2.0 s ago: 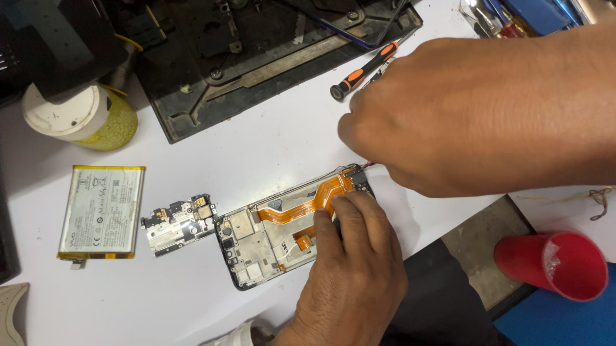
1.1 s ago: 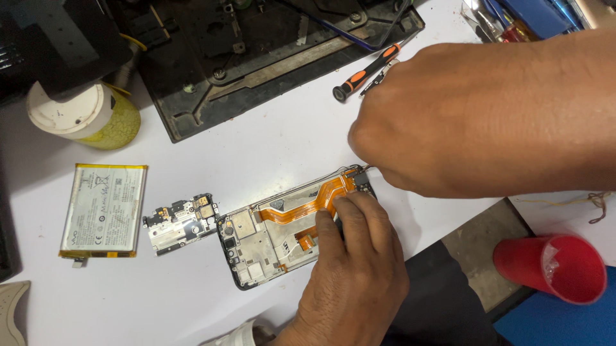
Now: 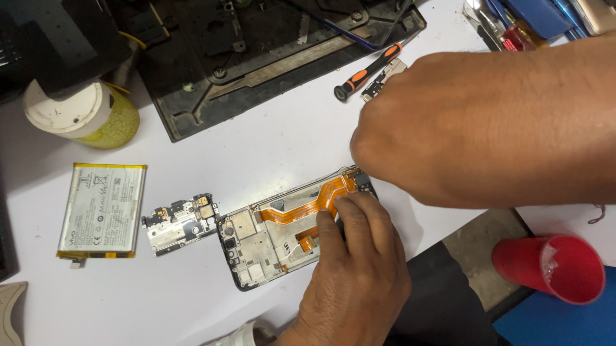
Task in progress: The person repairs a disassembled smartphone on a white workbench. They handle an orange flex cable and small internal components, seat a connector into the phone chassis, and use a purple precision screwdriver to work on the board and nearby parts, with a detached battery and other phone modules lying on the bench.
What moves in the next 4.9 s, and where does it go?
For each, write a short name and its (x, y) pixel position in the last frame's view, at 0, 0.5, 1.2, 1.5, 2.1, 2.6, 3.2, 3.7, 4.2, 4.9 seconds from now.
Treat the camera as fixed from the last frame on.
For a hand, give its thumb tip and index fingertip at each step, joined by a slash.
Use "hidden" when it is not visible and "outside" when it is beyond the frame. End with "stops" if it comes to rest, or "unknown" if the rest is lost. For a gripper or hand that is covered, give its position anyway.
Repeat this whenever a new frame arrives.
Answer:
purple precision screwdriver: hidden hidden (418, 70) (374, 12) (290, 25) (285, 28) outside (365, 15) (384, 39) (374, 42)
opened smartphone chassis with orange flex cable: (298, 229) (299, 229) (305, 224) (307, 204) (307, 204) (307, 204) (307, 204) (281, 144) (279, 138) (283, 142)
left hand: (377, 245)/(362, 207) (378, 245)/(363, 206) (409, 268)/(373, 208) (408, 215)/(376, 191) (242, 98)/(212, 79) (241, 93)/(213, 64) (295, 197)/(276, 154) (298, 188)/(265, 123) (290, 128)/(283, 92) (288, 132)/(289, 124)
right hand: (424, 165)/(436, 148) (429, 177)/(418, 153) (418, 93)/(404, 66) (380, 34)/(371, 19) (292, 36)/(278, 22) (287, 42)/(273, 25) outside (367, 2)/(353, 14) (374, 41)/(365, 44) (361, 42)/(355, 47)

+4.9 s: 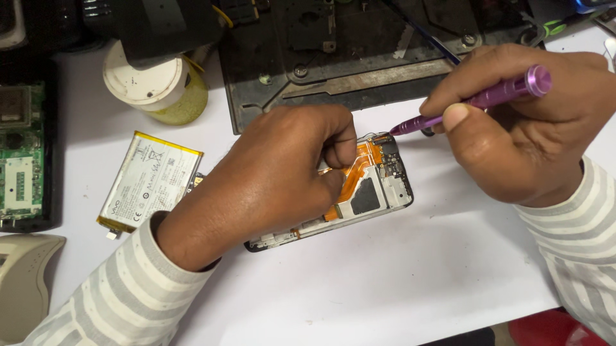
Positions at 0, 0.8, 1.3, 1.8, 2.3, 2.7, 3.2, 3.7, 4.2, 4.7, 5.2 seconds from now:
purple precision screwdriver: (470, 106) (481, 80) (482, 79) (480, 76) (478, 77) (472, 77) (483, 77) (463, 86) (456, 89) (442, 83) (428, 81)
left hand: (332, 174)/(337, 167) (351, 150)/(362, 141) (359, 148)/(358, 148) (356, 144)/(357, 145) (356, 141)/(356, 141) (357, 140)/(357, 140) (344, 157)/(353, 131) (340, 157)/(354, 132) (339, 158)/(354, 134) (387, 140)/(390, 110) (392, 130)/(389, 111)
right hand: (454, 103)/(442, 104) (496, 69)/(468, 84) (494, 69)/(471, 83) (489, 65)/(468, 76) (483, 61)/(465, 69) (469, 63)/(454, 70) (480, 59)/(465, 72) (445, 77)/(444, 82) (437, 80)/(441, 86) (399, 98)/(434, 96) (404, 99)/(405, 75)

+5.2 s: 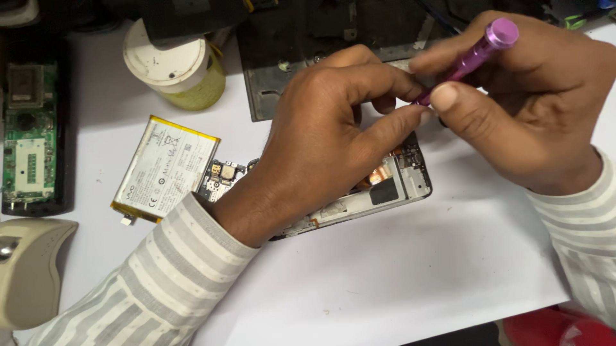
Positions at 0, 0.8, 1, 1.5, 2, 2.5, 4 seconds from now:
purple precision screwdriver: (460, 69) (454, 57) (457, 55) (453, 59) (450, 61) (458, 64) (483, 57)
left hand: (420, 119)/(416, 100) (411, 118)/(405, 103) (409, 123)/(400, 104) (411, 120)/(408, 99) (413, 121)/(411, 104) (407, 122)/(412, 104) (475, 92)/(464, 78)
right hand: (436, 86)/(436, 63) (425, 86)/(436, 64) (432, 74)/(434, 59) (439, 73)/(441, 46) (429, 93)/(436, 65) (416, 98)/(444, 82) (514, 65)/(507, 32)

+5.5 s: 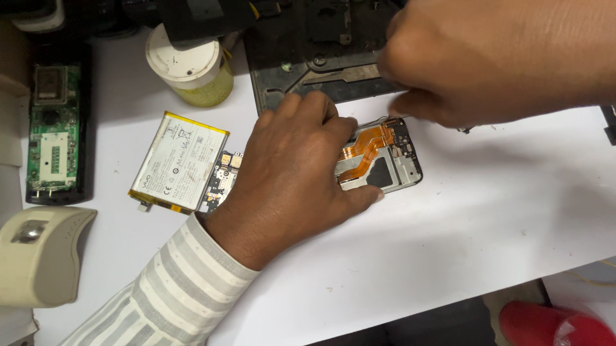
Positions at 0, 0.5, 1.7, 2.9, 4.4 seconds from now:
right hand: (420, 109)/(442, 82) (419, 109)/(441, 93) (429, 96)/(446, 83) (418, 114)/(457, 92) (422, 98)/(445, 87)

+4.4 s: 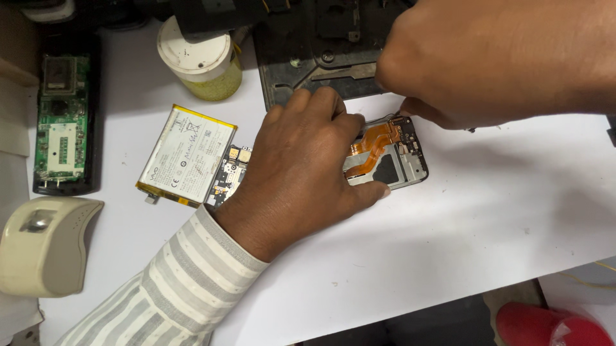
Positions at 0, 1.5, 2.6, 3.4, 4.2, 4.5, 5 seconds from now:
purple precision screwdriver: (399, 111) (423, 85) (398, 54) (452, 30) (465, 41) (470, 67) (468, 69)
left hand: (376, 197)/(353, 135) (376, 199)/(354, 135) (381, 196)/(356, 133) (363, 108)/(339, 82) (343, 93)/(340, 85) (342, 96)/(337, 95) (343, 99)/(339, 97)
right hand: (429, 95)/(452, 84) (430, 89)/(425, 78) (379, 64)/(372, 38) (469, 19)/(436, 22) (490, 29)/(447, 43) (476, 58)/(446, 55) (468, 60)/(439, 59)

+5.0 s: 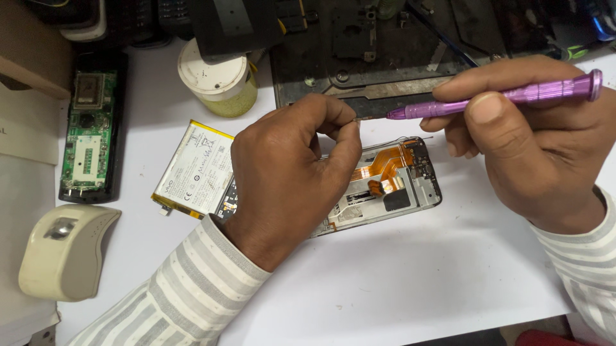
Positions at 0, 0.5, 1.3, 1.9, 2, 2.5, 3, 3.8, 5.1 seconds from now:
purple precision screwdriver: (483, 104) (482, 101) (537, 83) (500, 109) (498, 112) (499, 111) (491, 112) (488, 112) (501, 111)
opened smartphone chassis with orange flex cable: (353, 189) (353, 189) (359, 187) (360, 186) (360, 186) (360, 186) (360, 187) (361, 188) (410, 212)
left hand: (352, 127)/(348, 124) (353, 128)/(351, 127) (398, 194)/(391, 171) (395, 235)/(371, 214) (393, 234)/(370, 214) (392, 235)/(376, 209) (392, 236)/(374, 210) (393, 236)/(381, 207) (523, 140)/(524, 111)
right hand: (482, 96)/(452, 91) (472, 97)/(449, 91) (526, 73)/(502, 95) (475, 106)/(470, 112) (472, 109)/(469, 114) (474, 107)/(468, 114) (466, 108)/(463, 115) (461, 109)/(459, 115) (450, 132)/(453, 119)

